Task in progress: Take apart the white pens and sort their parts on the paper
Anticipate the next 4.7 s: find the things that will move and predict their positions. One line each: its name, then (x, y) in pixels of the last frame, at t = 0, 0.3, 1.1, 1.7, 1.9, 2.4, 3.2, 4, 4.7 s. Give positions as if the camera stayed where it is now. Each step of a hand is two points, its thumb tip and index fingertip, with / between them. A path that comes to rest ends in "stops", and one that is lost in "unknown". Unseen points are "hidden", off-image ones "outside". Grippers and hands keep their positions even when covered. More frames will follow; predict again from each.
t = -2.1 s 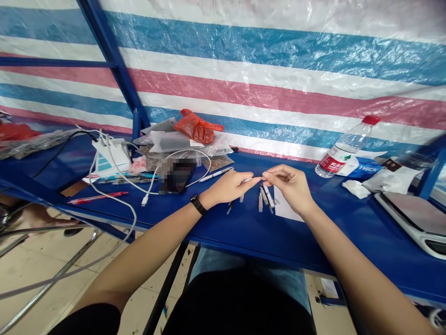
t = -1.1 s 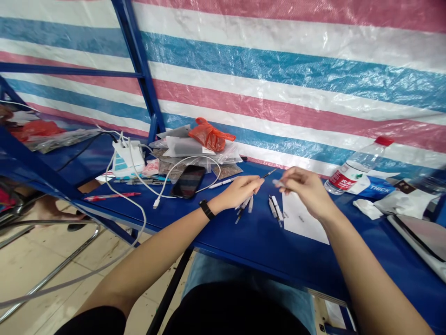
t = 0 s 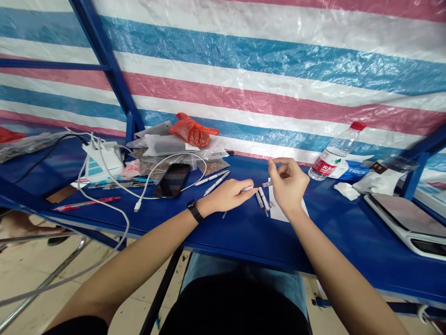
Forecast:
white pen: (248, 189) (255, 189) (250, 178) (253, 182) (250, 175) (250, 161) (228, 169) (226, 181) (226, 181)
white pen: hidden hidden hidden hidden hidden hidden hidden (231, 185) (238, 161)
gray pen grip section: (267, 184) (267, 186) (261, 175) (261, 181) (259, 175) (257, 167) hidden hidden hidden
black pen refill: (227, 212) (227, 212) (227, 212) (227, 212) (227, 212) (227, 212) (227, 212) (227, 212) (232, 223)
left hand: (257, 191)/(246, 198) (262, 191)/(258, 197) (254, 182)/(250, 184) (255, 185)/(249, 189) (253, 181)/(246, 187) (242, 171)/(241, 171) (236, 187)/(230, 188) (226, 189)/(226, 192) (236, 166)/(240, 169)
right hand: (270, 160)/(270, 167) (264, 162)/(264, 169) (261, 163)/(263, 180) (257, 164)/(269, 191) (254, 172)/(262, 182) (250, 163)/(270, 172) (295, 170)/(296, 185) (280, 189)/(289, 203) (233, 216)/(239, 223)

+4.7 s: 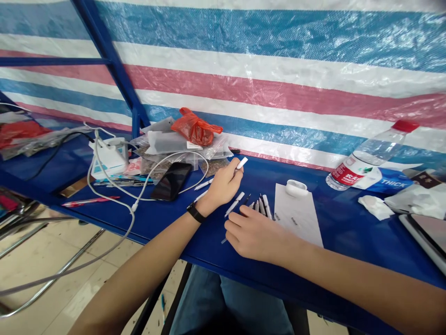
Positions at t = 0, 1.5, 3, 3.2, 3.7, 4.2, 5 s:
white pen: (240, 166) (266, 201) (260, 232) (259, 233) (258, 233) (258, 235) (259, 240)
black pen refill: (227, 237) (276, 201) (271, 222) (271, 224) (270, 221) (269, 223) (270, 229)
left hand: (237, 171)/(241, 175) (271, 206)/(268, 201) (268, 229)/(268, 246) (268, 231)/(268, 246) (268, 230)/(267, 247) (269, 233)/(268, 248) (271, 237)/(261, 255)
right hand: (228, 230)/(234, 238) (276, 205)/(277, 198) (284, 205)/(284, 202) (283, 210)/(282, 207) (286, 207)/(285, 204) (277, 213)/(278, 210) (271, 227)/(279, 223)

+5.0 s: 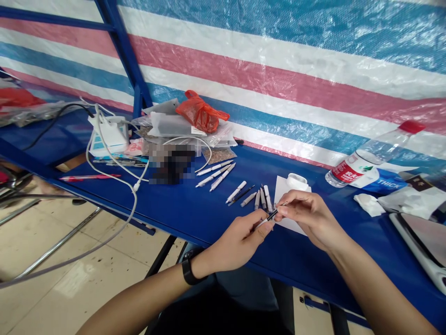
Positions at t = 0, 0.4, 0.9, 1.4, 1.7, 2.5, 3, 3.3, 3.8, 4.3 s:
white pen: (261, 223) (261, 221) (227, 201) (225, 205) (236, 218) (240, 218) (267, 192) (273, 177) (278, 183) (281, 188)
gray pen grip section: (248, 199) (248, 199) (248, 196) (257, 174) (280, 186) (273, 197) (281, 193) (282, 178) (282, 185) (284, 189)
black pen refill: (272, 215) (270, 212) (240, 194) (244, 192) (254, 210) (255, 213) hidden hidden hidden hidden
left hand: (273, 221)/(261, 237) (272, 218)/(267, 231) (238, 199)/(243, 212) (240, 203)/(250, 210) (252, 217)/(258, 219) (252, 219)/(259, 222) (271, 199)/(270, 198) (272, 179)/(269, 179) (270, 186)/(267, 182) (273, 192)/(268, 186)
right hand: (275, 211)/(282, 209) (273, 201)/(275, 206) (255, 196)/(250, 197) (255, 177)/(256, 177) (275, 190)/(273, 187) (263, 206)/(260, 204) (277, 178)/(283, 207) (287, 176)/(288, 178) (285, 181)/(283, 191) (286, 179)/(288, 201)

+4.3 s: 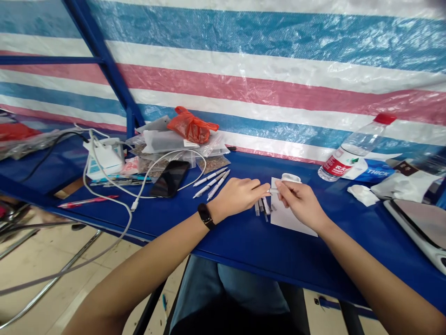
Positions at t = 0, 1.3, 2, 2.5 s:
white pen: (268, 191) (219, 183) stops
white pen barrel: hidden (242, 190) (259, 191) (261, 190)
gray pen grip section: (275, 191) hidden (211, 194) (211, 194)
left hand: (266, 194)/(262, 189) (239, 197)/(236, 195) (260, 194)/(256, 192) (264, 191)/(256, 194)
right hand: (275, 180)/(282, 202) (273, 181)/(273, 179) (274, 180)/(278, 186) (278, 178)/(281, 183)

